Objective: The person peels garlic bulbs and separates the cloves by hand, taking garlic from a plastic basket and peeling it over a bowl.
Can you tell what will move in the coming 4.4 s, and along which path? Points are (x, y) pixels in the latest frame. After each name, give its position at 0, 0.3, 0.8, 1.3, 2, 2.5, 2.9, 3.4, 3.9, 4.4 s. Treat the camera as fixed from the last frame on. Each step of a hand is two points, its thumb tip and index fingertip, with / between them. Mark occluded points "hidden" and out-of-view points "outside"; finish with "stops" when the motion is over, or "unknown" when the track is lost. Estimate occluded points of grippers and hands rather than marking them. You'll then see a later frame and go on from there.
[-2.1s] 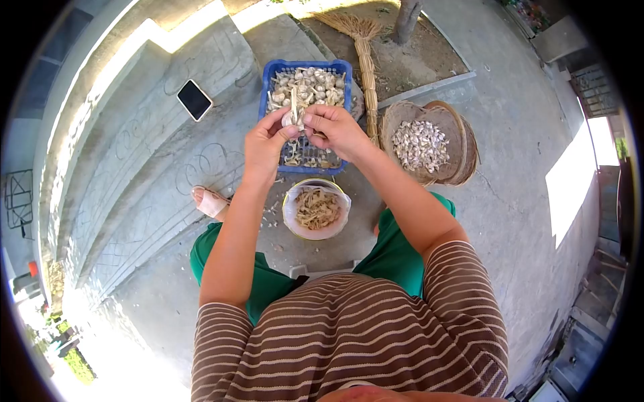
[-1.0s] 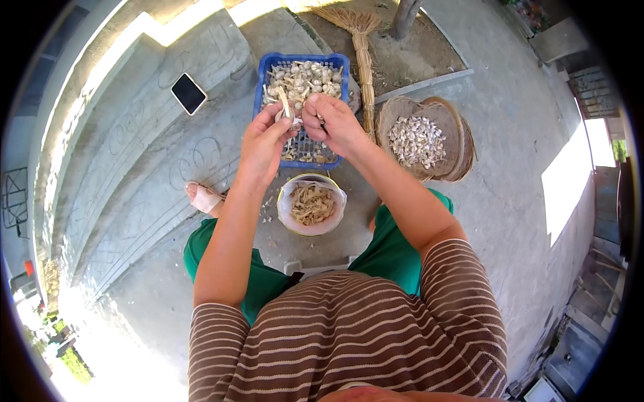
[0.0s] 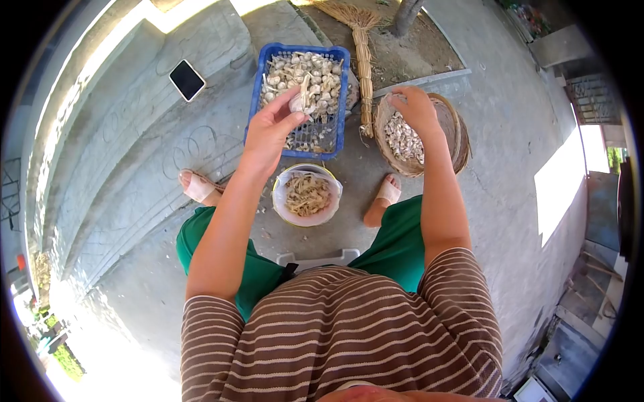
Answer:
garlic bulb: (299, 104) (303, 108) (305, 113) (305, 115) (301, 106) (294, 109) (298, 116) (298, 133) (261, 123) (298, 134)
left hand: (302, 113)/(300, 92) (308, 121)/(304, 99) (304, 124)/(303, 106) (307, 125)/(306, 105) (298, 112)/(298, 98) (292, 106)/(295, 100) (296, 114)/(302, 116) (294, 127)/(304, 123) (260, 125)/(265, 112) (297, 139)/(297, 132)
right hand: (392, 97)/(396, 85) (317, 112)/(312, 116) (311, 115)/(304, 115) (313, 112)/(305, 114) (309, 114)/(306, 110) (308, 114)/(310, 113) (302, 119)/(307, 122) (312, 128)/(314, 134) (309, 180)/(313, 171) (300, 134)/(303, 137)

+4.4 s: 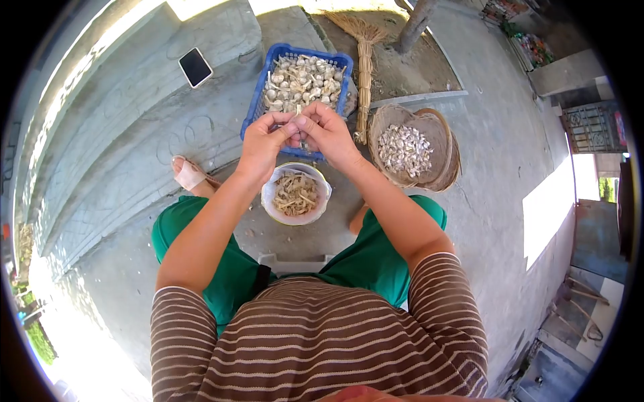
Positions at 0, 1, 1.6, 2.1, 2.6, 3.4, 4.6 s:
left hand: (296, 124)/(297, 118) (290, 122)/(292, 117) (286, 114)/(291, 108) (298, 123)/(300, 116) (303, 127)/(306, 121) (296, 123)/(298, 117) (274, 98)/(277, 96)
right hand: (299, 118)/(302, 122) (296, 117)/(301, 120) (313, 111)/(313, 116) (304, 123)/(308, 123) (307, 123)/(310, 127) (307, 125)/(305, 129) (313, 107)/(308, 101)

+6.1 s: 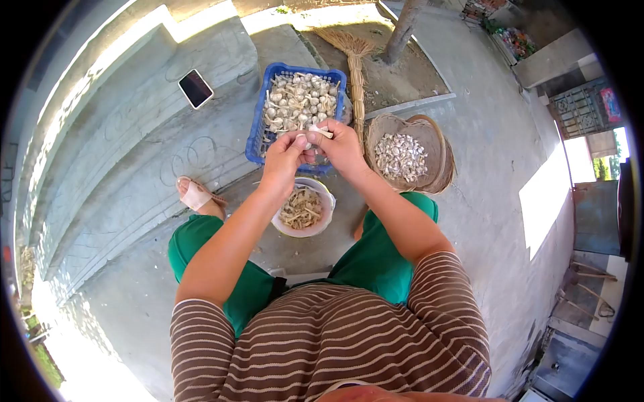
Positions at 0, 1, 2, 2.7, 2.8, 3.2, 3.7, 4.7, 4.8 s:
garlic bulb: (311, 134) (297, 178) (283, 173) (297, 169) (298, 169) (298, 170) (297, 168) (292, 174) (290, 173)
left hand: (303, 135)/(308, 132) (290, 170)/(298, 180) (283, 176)/(281, 165) (302, 175)/(297, 162) (300, 172)/(298, 162) (299, 173)/(293, 159) (297, 171)/(296, 163) (293, 181)/(291, 167) (291, 180)/(288, 166)
right hand: (309, 135)/(312, 133) (295, 168)/(296, 166) (298, 164)/(293, 164) (305, 163)/(307, 161) (306, 163)/(306, 162) (307, 163)/(309, 162) (305, 164)/(302, 161) (304, 192)/(304, 185) (301, 179)/(299, 179)

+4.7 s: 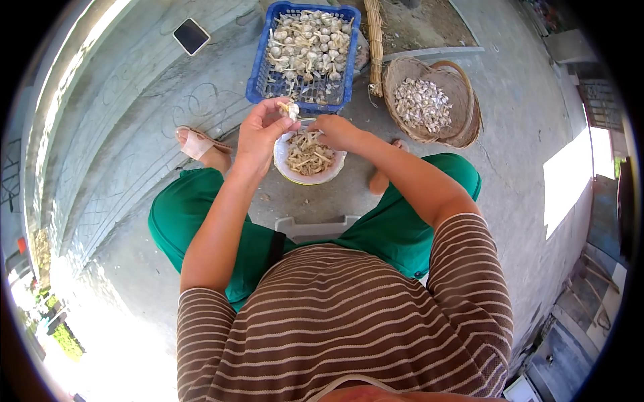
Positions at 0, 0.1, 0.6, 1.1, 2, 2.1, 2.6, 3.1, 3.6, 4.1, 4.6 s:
garlic bulb: (290, 111) (288, 110) (294, 111) (294, 111) (305, 115) (306, 114) (307, 114) (298, 103) (306, 109) stops
left hand: (290, 118)/(289, 102) (289, 117)/(285, 101) (296, 117)/(290, 106) (296, 116)/(290, 103) (305, 122)/(304, 109) (305, 122)/(303, 110) (307, 122)/(307, 110) (299, 111)/(295, 97) (306, 119)/(308, 100) stops
right hand: (309, 133)/(310, 125) (305, 118)/(303, 118) (304, 115)/(297, 108) (306, 104)/(300, 103) (313, 113)/(303, 110) (313, 111)/(303, 108) (313, 112)/(306, 111) (312, 103)/(302, 98) (313, 110)/(307, 110) (315, 109)/(308, 107) (318, 112)/(307, 105)

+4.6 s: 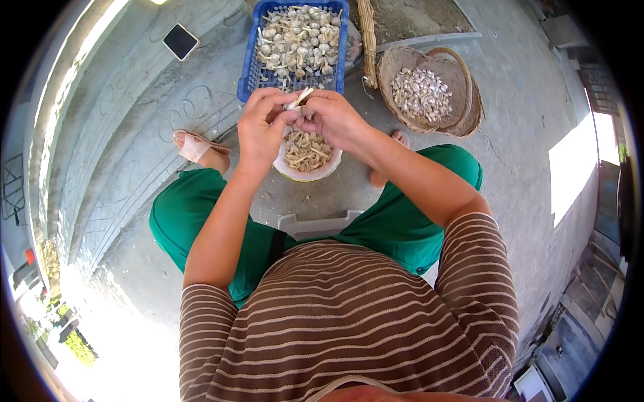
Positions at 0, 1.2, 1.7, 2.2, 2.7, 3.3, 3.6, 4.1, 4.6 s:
garlic bulb: (293, 106) (285, 103) (281, 94) (290, 103) (295, 109) (296, 103) (307, 95) (294, 104) (284, 104)
left hand: (295, 115)/(294, 98) (281, 103)/(283, 95) (274, 95)/(280, 86) (285, 101)/(294, 102) (281, 99)/(296, 115) (274, 102)/(281, 127) (283, 115)/(287, 132) (286, 103)/(289, 113) (278, 101)/(284, 102)
right hand: (303, 109)/(291, 102) (289, 108)/(294, 98) (302, 91)/(299, 90) (292, 115)/(287, 101) (288, 121)/(286, 99) (306, 94)/(294, 98) (313, 85)/(302, 89) (295, 109)/(301, 106) (307, 92)/(301, 96)

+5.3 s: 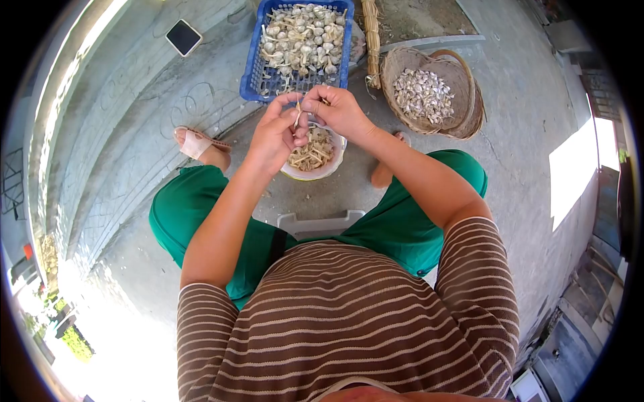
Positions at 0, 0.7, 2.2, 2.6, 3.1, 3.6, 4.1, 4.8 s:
garlic bulb: (298, 114) (305, 125) hidden hidden hidden hidden hidden hidden
garlic bulb: hidden hidden (310, 55) (292, 86) (289, 112) (283, 147) (284, 143) (286, 149)
left hand: (298, 110)/(301, 99) (305, 116)/(302, 120) (299, 104)/(307, 98) (288, 101)/(284, 98) (280, 114)/(279, 110) (290, 153)/(283, 139) (289, 150)/(286, 131) (293, 154)/(290, 139)
right hand: (304, 106)/(306, 109) (311, 100)/(311, 108) (311, 63)/(306, 57) (288, 74)/(283, 81) (296, 109)/(290, 108) (292, 142)/(297, 144) (293, 137)/(294, 137) (295, 142)/(298, 138)

